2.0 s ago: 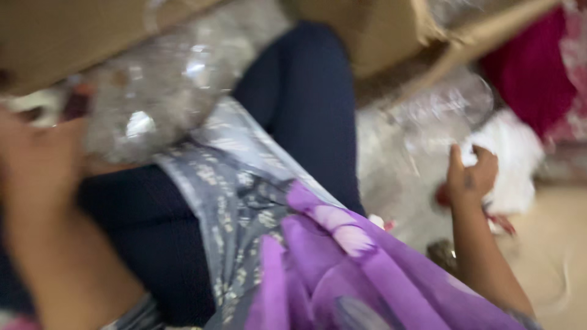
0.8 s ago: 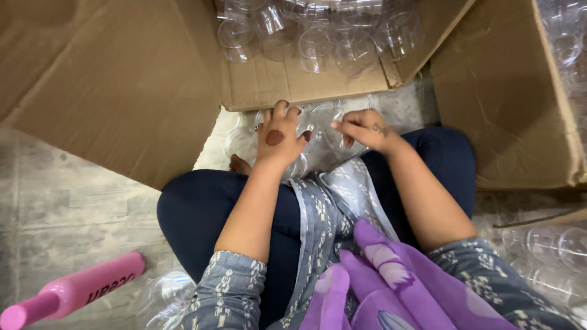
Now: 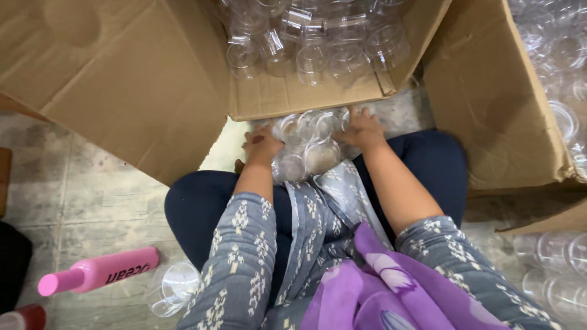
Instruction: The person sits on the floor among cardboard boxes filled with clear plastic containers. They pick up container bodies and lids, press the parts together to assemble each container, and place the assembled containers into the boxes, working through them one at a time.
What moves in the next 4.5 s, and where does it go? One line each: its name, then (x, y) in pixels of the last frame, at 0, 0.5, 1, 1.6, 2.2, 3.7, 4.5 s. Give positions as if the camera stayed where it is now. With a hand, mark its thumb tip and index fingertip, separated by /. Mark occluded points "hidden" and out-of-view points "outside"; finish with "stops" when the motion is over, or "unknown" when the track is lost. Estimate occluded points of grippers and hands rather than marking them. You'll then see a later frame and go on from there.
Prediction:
clear round plastic lid: hidden (374, 114) (425, 55) (388, 65) (322, 138) (329, 144) (496, 185)
clear plastic container body: hidden hidden hidden (306, 63) (307, 138) (315, 142) (469, 173)
left hand: (284, 144)/(268, 126) (293, 147)/(295, 126) (300, 135)/(287, 116) (304, 80)/(293, 78) (288, 128)/(290, 112) (325, 136)/(315, 114) (277, 122)/(256, 100)
right hand: (330, 137)/(349, 100) (344, 127)/(342, 115) (460, 58)/(422, 66) (342, 99)/(366, 55) (310, 164)/(305, 115) (327, 165)/(338, 116) (441, 205)/(537, 152)

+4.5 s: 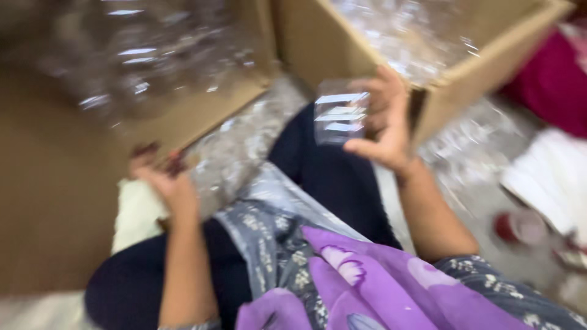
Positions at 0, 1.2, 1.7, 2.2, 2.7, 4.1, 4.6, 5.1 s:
large open cardboard box: (147, 78) (147, 78) (147, 78) (147, 78) (147, 78) (159, 56) (166, 58) (166, 58)
clear round plastic lid: (360, 114) (491, 127) (486, 125) stops
clear plastic container body: (338, 115) (482, 134) (477, 129) stops
left hand: (180, 159)/(145, 149) (190, 157)/(153, 148) (200, 133)/(172, 126) (203, 149)/(168, 133) (211, 157)/(176, 136) (236, 166)/(213, 161) (235, 169)/(216, 164) (234, 168)/(214, 159)
right hand: (347, 151)/(384, 74) (458, 145)/(504, 117) (212, 89)/(212, 35) (189, 63)/(180, 12) (206, 106)/(200, 81) (189, 128)/(169, 115) (193, 136)/(175, 117) (216, 138)/(191, 126)

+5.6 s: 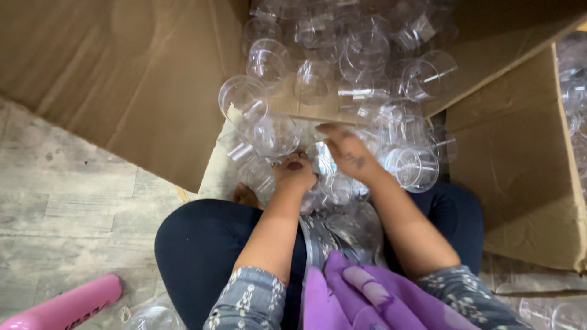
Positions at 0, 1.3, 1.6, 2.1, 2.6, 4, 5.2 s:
clear plastic container body: hidden (316, 162) (336, 185) (348, 207) (333, 211) (345, 203) (354, 203)
clear round plastic lid: hidden (381, 194) (409, 200) (367, 214) (344, 209) (360, 207) (359, 193)
left hand: (317, 175)/(303, 155) (322, 192)/(308, 148) (320, 205)/(323, 198) (345, 222)/(338, 192) (330, 188)/(322, 175) (346, 197)/(341, 174) (358, 222)/(347, 171)
right hand: (327, 142)/(320, 127) (395, 176)/(393, 167) (453, 206)/(425, 199) (368, 210)/(366, 197) (362, 212)/(358, 205) (359, 237)/(370, 183) (367, 231)/(365, 185)

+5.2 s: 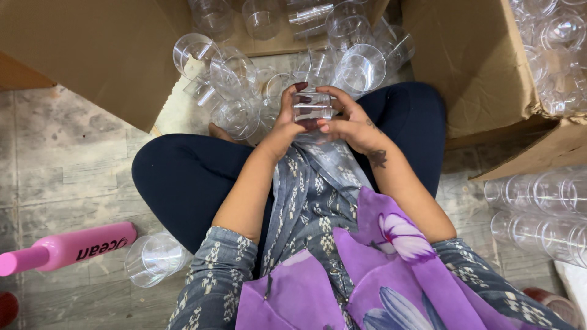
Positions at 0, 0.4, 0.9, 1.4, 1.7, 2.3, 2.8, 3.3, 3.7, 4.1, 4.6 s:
clear plastic container body: (312, 108) (309, 113) (308, 114) (309, 111) (309, 106) (311, 106) (449, 188) (463, 218) outside outside outside
clear round plastic lid: (314, 97) (323, 113) (322, 114) (323, 111) (324, 106) (328, 107) (481, 193) (473, 218) outside outside outside
left hand: (318, 123)/(303, 83) (303, 98)/(301, 86) (302, 98)/(306, 92) (306, 100)/(302, 85) (309, 102)/(301, 81) (312, 108)/(300, 82) (288, 107)/(274, 84) (291, 116)/(278, 95) (300, 118)/(288, 97) (302, 118)/(288, 100) (306, 124)/(297, 101)
right hand: (325, 127)/(319, 89) (319, 137)/(321, 87) (314, 136)/(318, 86) (317, 134)/(320, 83) (316, 135)/(322, 82) (319, 135)/(322, 81) (513, 205)/(473, 157) (444, 216)/(482, 213) (582, 206)/outside outside outside

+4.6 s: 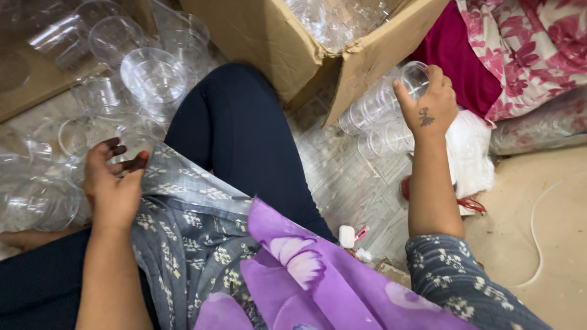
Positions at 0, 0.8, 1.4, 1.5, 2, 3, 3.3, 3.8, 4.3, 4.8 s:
clear plastic container body: hidden (159, 68) (83, 146) (30, 161) (83, 145) (108, 146) (110, 149) (120, 156) (138, 153) (171, 136)
clear round plastic lid: hidden hidden hidden hidden (124, 109) (130, 133) (135, 135) (142, 145) (152, 141) (190, 127)
left hand: (145, 159)/(116, 141) (123, 144)/(98, 136) (115, 140)/(13, 135) (55, 139)/outside (30, 151)/(42, 137) (118, 153)/(77, 122) (134, 157)/(84, 115) (146, 164)/(86, 121) (180, 178)/(88, 128) (164, 179)/(150, 158)
right hand: (397, 85)/(428, 70) (168, 100)/(161, 92) (130, 138)/(113, 119) (130, 142)/(93, 106) (121, 136)/(119, 93) (154, 174)/(104, 103) (158, 176)/(104, 111) (158, 180)/(101, 117) (148, 142)/(123, 124) (195, 150)/(191, 103)

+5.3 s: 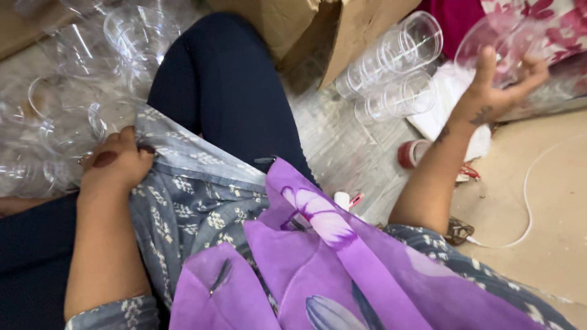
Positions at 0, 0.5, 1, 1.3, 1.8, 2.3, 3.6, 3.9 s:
clear plastic container body: (495, 53) (436, 85) (407, 95) stops
clear round plastic lid: (504, 50) (446, 79) (391, 46) hidden hidden hidden hidden hidden
clear plastic container body: hidden hidden hidden (140, 40) (72, 93) (43, 94) (78, 98) (77, 97)
left hand: (149, 146)/(131, 133) (147, 148)/(131, 134) (156, 142)/(139, 123) (145, 117)/(119, 95) (114, 101)/outside (6, 101)/(21, 93) (124, 115)/(41, 74) (122, 112)/(31, 74)
right hand: (484, 50)/(521, 57) (424, 86)/(458, 83) (344, 67)/(368, 38) (151, 62)/(145, 36) (90, 63)/(87, 64) (87, 125)/(74, 111) (83, 80)/(38, 41) (84, 76)/(41, 36)

